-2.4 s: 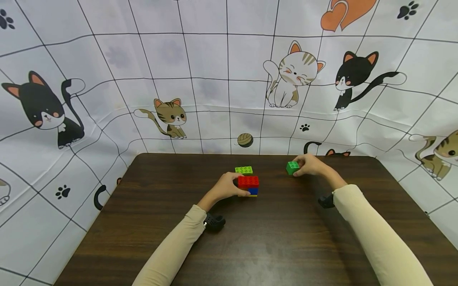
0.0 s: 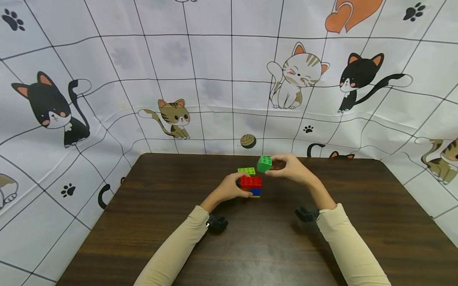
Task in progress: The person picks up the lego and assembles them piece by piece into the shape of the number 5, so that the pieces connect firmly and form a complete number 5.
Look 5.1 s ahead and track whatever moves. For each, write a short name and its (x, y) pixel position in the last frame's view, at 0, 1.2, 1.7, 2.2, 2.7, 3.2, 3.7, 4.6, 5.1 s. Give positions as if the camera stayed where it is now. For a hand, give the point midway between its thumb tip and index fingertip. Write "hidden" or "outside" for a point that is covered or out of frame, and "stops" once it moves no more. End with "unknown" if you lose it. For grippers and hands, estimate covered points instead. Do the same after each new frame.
green square lego brick: (264, 164) (248, 173) stops
right hand: (262, 170) (248, 177) (247, 179) stops

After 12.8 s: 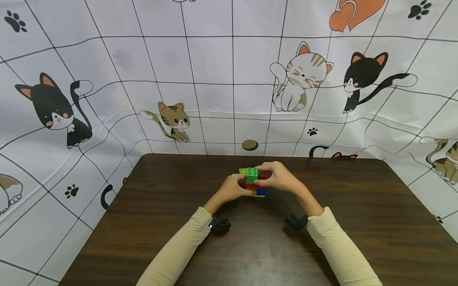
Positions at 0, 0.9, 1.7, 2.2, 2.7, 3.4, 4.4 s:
left hand: (252, 186) (254, 191) (255, 191) (255, 191) (246, 186) (237, 174) (242, 175)

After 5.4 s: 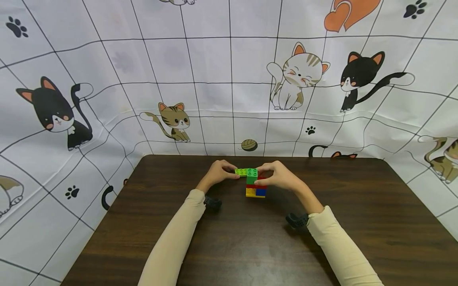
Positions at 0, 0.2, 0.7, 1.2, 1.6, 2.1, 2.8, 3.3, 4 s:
lime green flat lego plate: (243, 172) (243, 170) (242, 165) (247, 159) (252, 158) (256, 164) (257, 167) stops
left hand: (236, 173) (236, 172) (234, 167) (238, 162) (242, 161) (245, 165) (247, 168) stops

